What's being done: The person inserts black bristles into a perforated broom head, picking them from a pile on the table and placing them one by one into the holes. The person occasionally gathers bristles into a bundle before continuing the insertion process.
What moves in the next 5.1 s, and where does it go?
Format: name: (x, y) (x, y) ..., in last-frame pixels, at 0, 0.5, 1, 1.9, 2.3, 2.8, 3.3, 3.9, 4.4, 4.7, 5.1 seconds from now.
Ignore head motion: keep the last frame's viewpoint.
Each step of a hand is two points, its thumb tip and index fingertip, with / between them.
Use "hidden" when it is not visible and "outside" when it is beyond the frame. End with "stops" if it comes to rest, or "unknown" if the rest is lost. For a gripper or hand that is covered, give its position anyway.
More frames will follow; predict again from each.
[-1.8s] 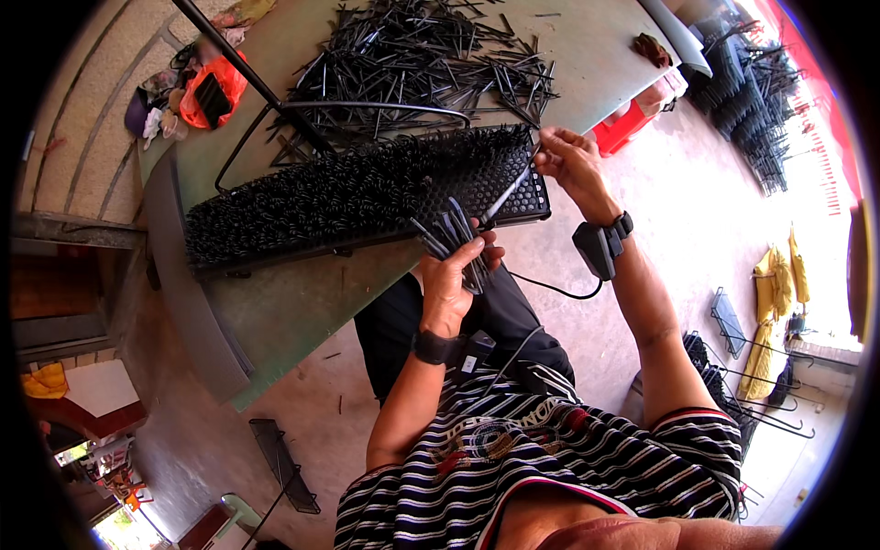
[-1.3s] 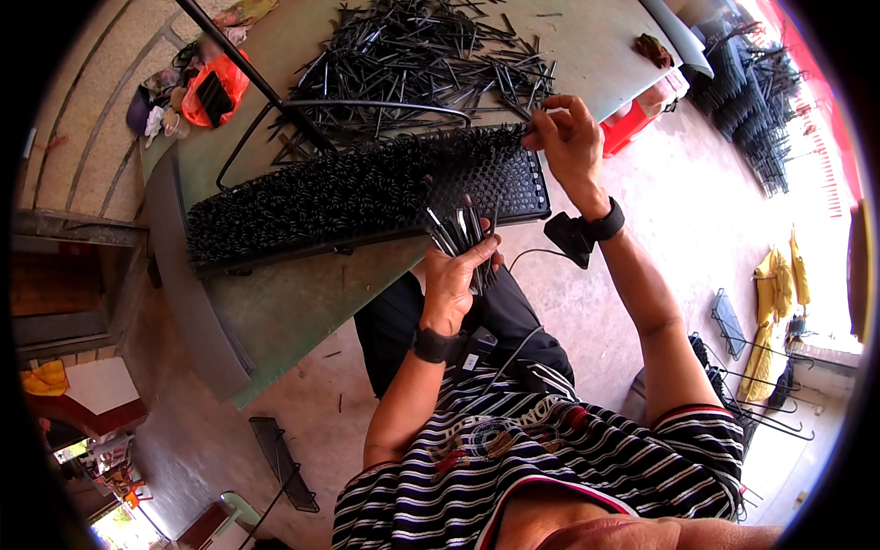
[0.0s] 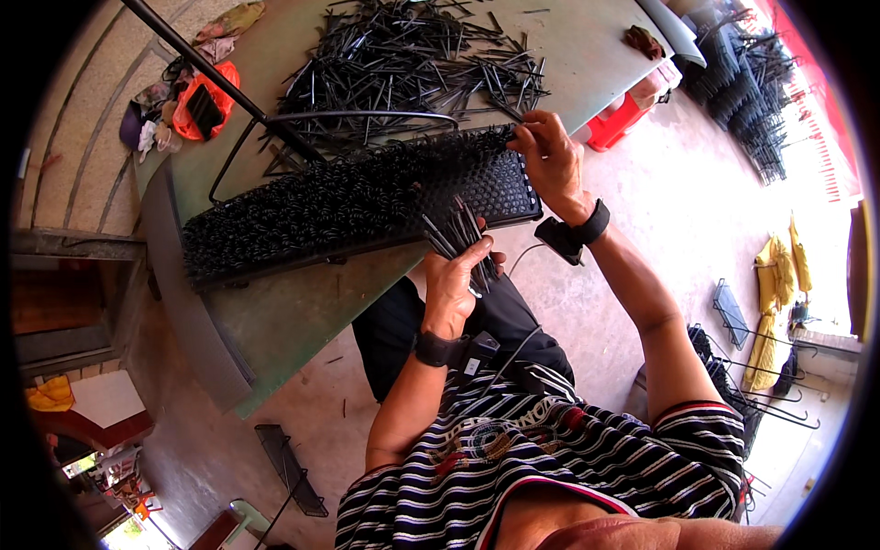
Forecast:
bundle of black bristles: (463, 242) (473, 240) (471, 243) (488, 242) (478, 236) (473, 245) (467, 244) (471, 242) (463, 241) (463, 240) (486, 244)
black bristle: hidden hidden hidden hidden hidden (512, 197) (499, 154) hidden hidden hidden hidden
left hand: (490, 241)/(479, 223) (507, 246)/(498, 232) (499, 243)/(493, 233) (516, 251)/(514, 235) (511, 240)/(503, 229) (499, 237)/(490, 219) (488, 234)/(486, 222) (496, 232)/(485, 218) (492, 234)/(480, 218) (488, 232)/(479, 217) (517, 243)/(507, 237)
right hand: (521, 129)/(525, 119) (486, 189)/(488, 188) (526, 133)/(527, 126) (498, 205)/(492, 199) (499, 213)/(514, 214) (535, 154)/(525, 155) (512, 141)/(511, 131) (489, 213)/(501, 218) (505, 146)/(508, 136) (496, 152)/(494, 147) (487, 213)/(483, 200)

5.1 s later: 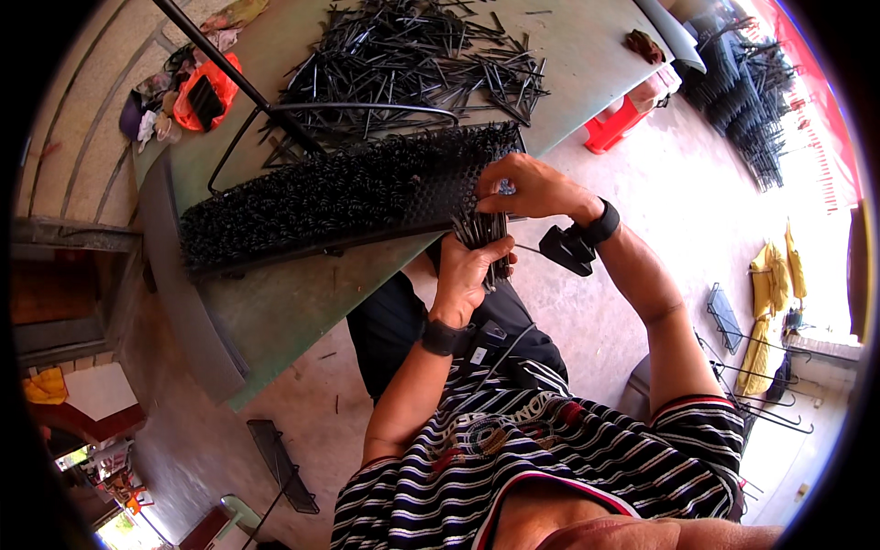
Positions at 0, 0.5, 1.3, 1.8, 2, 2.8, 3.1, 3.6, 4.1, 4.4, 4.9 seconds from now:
bundle of black bristles: (483, 239) (478, 240) (473, 239) (492, 238) (488, 238) (478, 230) (491, 233) (484, 236) (494, 233) (501, 237) (504, 233)
black bristle: hidden hidden hidden (510, 167) (512, 144) hidden hidden hidden hidden hidden hidden
black bristle: hidden hidden hidden hidden hidden hidden (518, 213) (511, 143) hidden hidden hidden
left hand: (514, 239)/(504, 233) (504, 243)/(497, 225) (501, 239)/(494, 231) (517, 244)/(513, 227) (511, 241)/(509, 223) (502, 226)/(500, 216) (518, 232)/(514, 223) (504, 233)/(507, 226) (513, 233)/(517, 225) (520, 240)/(522, 229) (524, 240)/(525, 230)
right hand: (485, 208)/(481, 195) (513, 129)/(512, 129) (479, 153)/(475, 147) (528, 132)/(524, 137) (542, 111)/(539, 113) (518, 248)/(521, 231) (523, 180)/(518, 190) (527, 127)/(532, 118) (503, 168)/(505, 175) (506, 195)/(507, 192) (527, 161)/(521, 173)

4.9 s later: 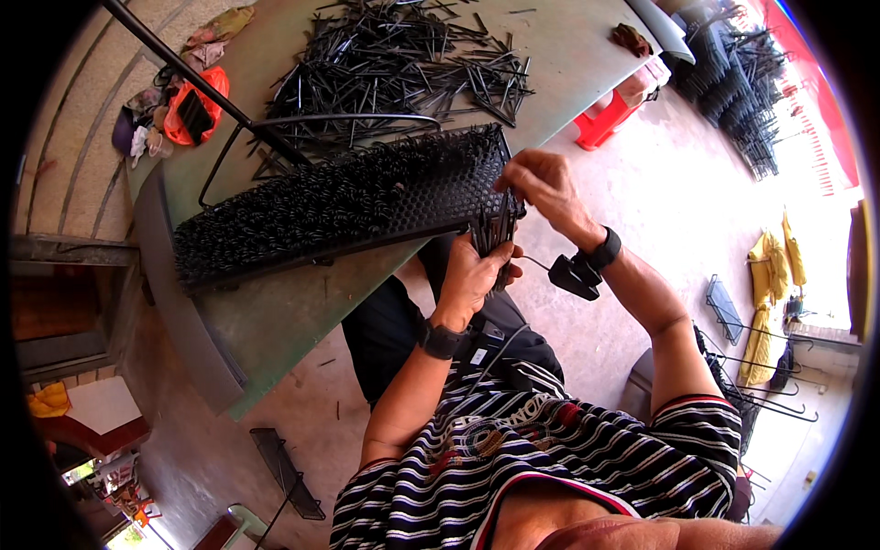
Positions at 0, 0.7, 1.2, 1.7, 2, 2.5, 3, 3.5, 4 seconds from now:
bundle of black bristles: (491, 236) (472, 240) (489, 236) (492, 239) (475, 242) (468, 238) (457, 237) stops
black bristle: hidden hidden hidden (491, 203) (502, 220) (496, 218) (500, 209) (507, 179) hidden
left hand: (512, 243)/(513, 232) (494, 236)/(496, 227) (514, 247)/(511, 238) (511, 251)/(511, 239) (493, 230)/(497, 222) (491, 228)/(488, 222) (475, 224)/(472, 217) (492, 236)/(482, 223) (486, 236)/(478, 224)
right hand: (511, 163)/(506, 175) (505, 139)/(504, 131) (484, 222)/(480, 212) (499, 160)/(496, 168) (498, 174)/(497, 186) (496, 184)/(495, 191) (501, 182)/(499, 172) (519, 152)/(521, 141) (500, 135)/(501, 125)

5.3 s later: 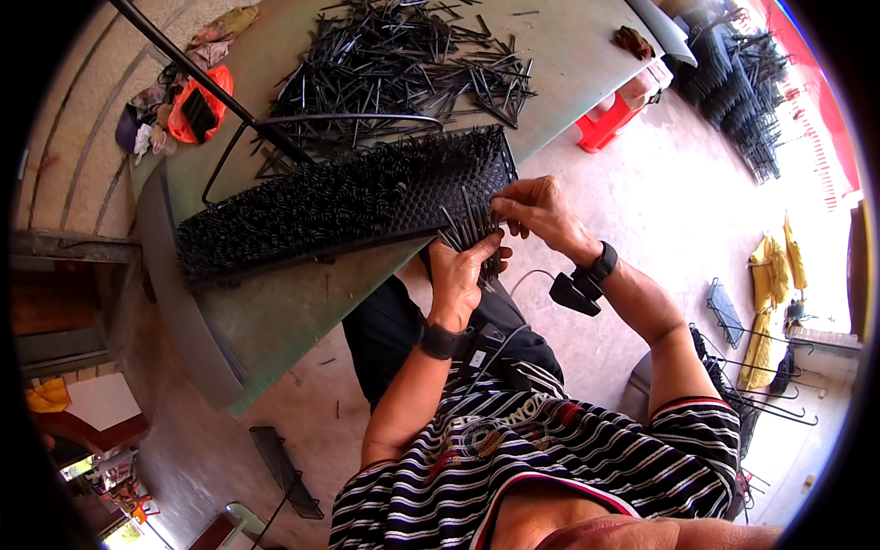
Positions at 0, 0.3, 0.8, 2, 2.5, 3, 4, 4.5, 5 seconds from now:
bundle of black bristles: (472, 235) (463, 236) (458, 236) (467, 234) (467, 237) (467, 241) (449, 251) (410, 235) (413, 254)
black bristle: hidden hidden hidden (490, 231) (510, 144) hidden hidden hidden hidden
left hand: (499, 232)/(492, 224) (485, 229)/(481, 226) (480, 228)/(476, 222) (488, 229)/(484, 217) (488, 231)/(485, 217) (486, 233)/(488, 218) (419, 259)/(440, 243) (423, 220)/(418, 205) (438, 248)/(433, 233)
right hand: (500, 197)/(498, 201) (517, 140)/(519, 128) (495, 156)/(493, 148) (489, 204)/(496, 204) (529, 129)/(534, 123) (517, 163)/(506, 149) (449, 282)/(452, 289) (435, 285)/(449, 282) (434, 214)/(441, 227)

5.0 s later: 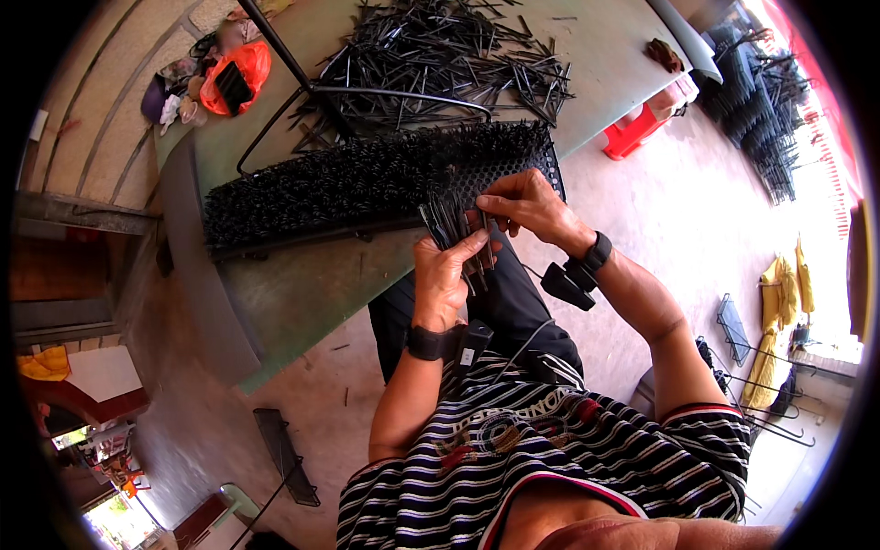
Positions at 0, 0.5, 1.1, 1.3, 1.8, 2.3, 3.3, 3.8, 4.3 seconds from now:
bundle of black bristles: (457, 235) (439, 233) (431, 234) (433, 234) (439, 231) (434, 231) (430, 234) (442, 230) (427, 234)
left hand: (483, 231)/(478, 217) (468, 229)/(462, 220) (458, 229)/(455, 223) (459, 230)/(454, 220) (466, 228)/(460, 214) (456, 228)/(453, 218) (454, 228)/(453, 220) (466, 230)/(462, 221) (453, 232)/(446, 221)
right hand: (481, 199)/(484, 212) (505, 148)/(513, 130) (482, 145)/(488, 129) (473, 151)/(474, 141) (485, 152)/(484, 148) (480, 154)/(477, 147) (482, 173)/(477, 177) (477, 204)/(472, 188) (477, 153)/(480, 138)

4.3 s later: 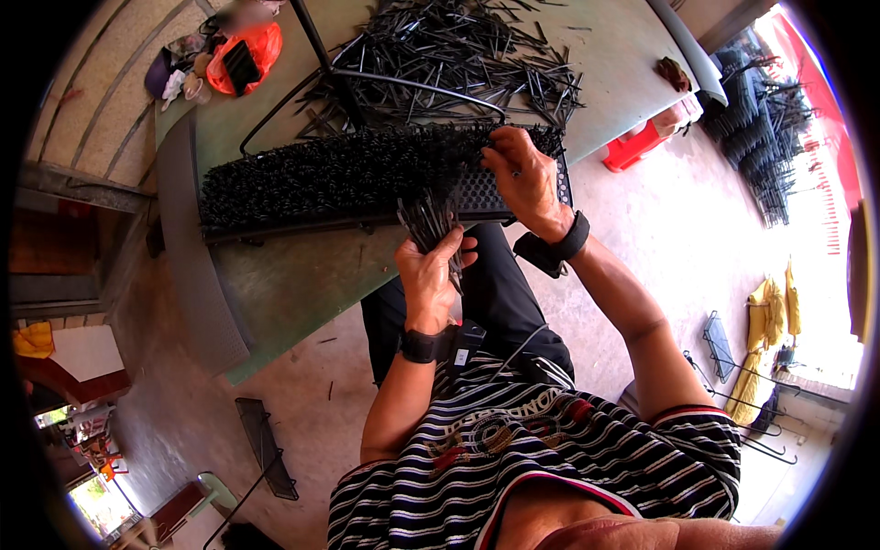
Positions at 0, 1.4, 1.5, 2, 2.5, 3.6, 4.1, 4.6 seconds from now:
right hand: (491, 152)/(495, 137) (479, 178)/(484, 176) (474, 200)/(474, 197) (470, 171)/(469, 159) (497, 161)/(503, 152) (486, 170)/(494, 158) (470, 187)/(472, 177) (480, 170)/(491, 161)

